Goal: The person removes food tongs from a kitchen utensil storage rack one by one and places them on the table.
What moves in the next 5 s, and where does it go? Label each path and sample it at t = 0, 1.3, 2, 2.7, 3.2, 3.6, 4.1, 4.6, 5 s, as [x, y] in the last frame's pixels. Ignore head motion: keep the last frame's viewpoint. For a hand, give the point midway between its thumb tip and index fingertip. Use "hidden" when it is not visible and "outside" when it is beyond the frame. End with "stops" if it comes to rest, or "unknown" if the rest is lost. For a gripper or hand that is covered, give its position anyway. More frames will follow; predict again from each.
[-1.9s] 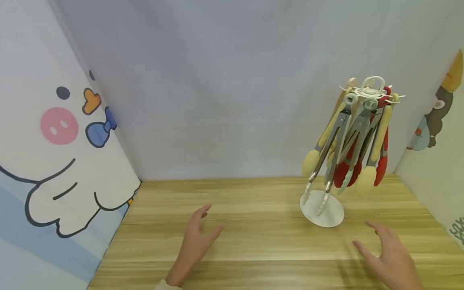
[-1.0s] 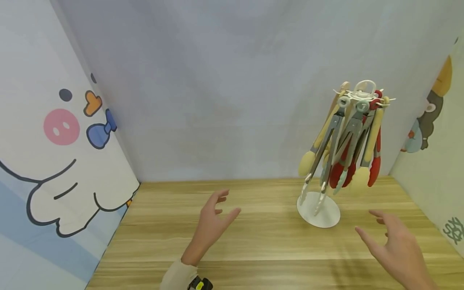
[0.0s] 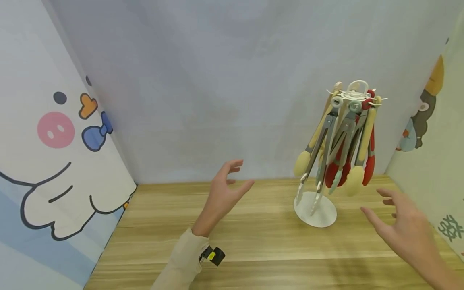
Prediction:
left hand: [245, 168] [273, 143] [292, 124] [312, 112] [329, 110] [337, 104] [345, 104] stops
right hand: [358, 197] [362, 176] [363, 158] [359, 142] [354, 140] [353, 139] [350, 139] stops

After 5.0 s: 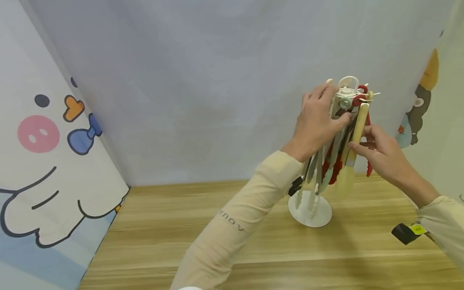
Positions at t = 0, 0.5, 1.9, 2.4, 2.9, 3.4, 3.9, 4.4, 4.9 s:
cream-yellow silicone and steel tongs: [355, 147] [355, 146] [367, 149] [369, 155] [370, 162] [370, 167] [373, 173] [376, 180] [377, 189]
right hand: [342, 140] [344, 141] [360, 132] [360, 139] [360, 144] [360, 149] [362, 156] [365, 162] [363, 170]

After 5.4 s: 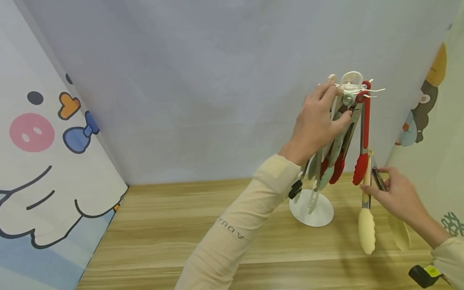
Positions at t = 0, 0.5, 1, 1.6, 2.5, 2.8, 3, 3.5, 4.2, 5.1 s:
cream-yellow silicone and steel tongs: [376, 197] [373, 204] [367, 208] [362, 214] [357, 221] [355, 224] [355, 223] [354, 225] stops
left hand: [336, 107] [336, 107] [334, 105] [332, 105] [332, 103] [331, 102] [331, 102] [329, 101] [328, 102] [332, 106]
right hand: [360, 175] [352, 181] [343, 186] [339, 192] [331, 199] [329, 201] [329, 202] [329, 205] [328, 208] [342, 191]

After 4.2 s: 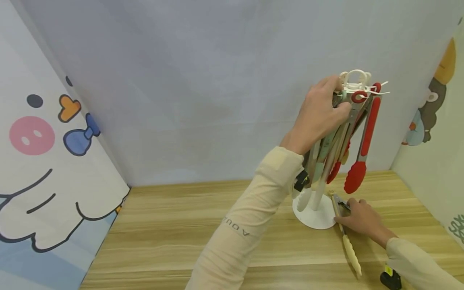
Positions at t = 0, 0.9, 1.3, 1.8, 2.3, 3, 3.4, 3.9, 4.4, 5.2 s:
left hand: [333, 103] [338, 107] [347, 104] [345, 103] [343, 104] [343, 105] [343, 103] [341, 101] [339, 99] [341, 93]
right hand: [332, 209] [347, 192] [353, 178] [360, 169] [362, 157] [351, 148] [347, 146] stops

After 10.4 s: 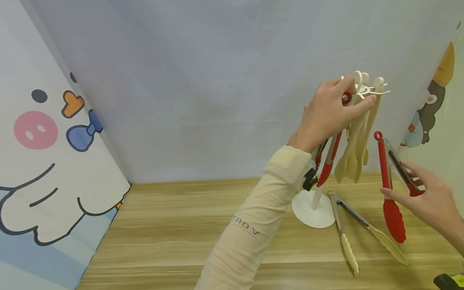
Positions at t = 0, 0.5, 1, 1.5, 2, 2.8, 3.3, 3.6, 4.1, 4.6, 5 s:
red-handled silicone tongs: [396, 179] [395, 184] [396, 192] [393, 198] [391, 202] [390, 206] [391, 206] [396, 204] [393, 212] [389, 217] [390, 219]
right hand: [380, 174] [377, 178] [378, 185] [374, 190] [371, 195] [368, 199] [370, 199] [373, 196] [370, 203] [366, 208] [370, 212]

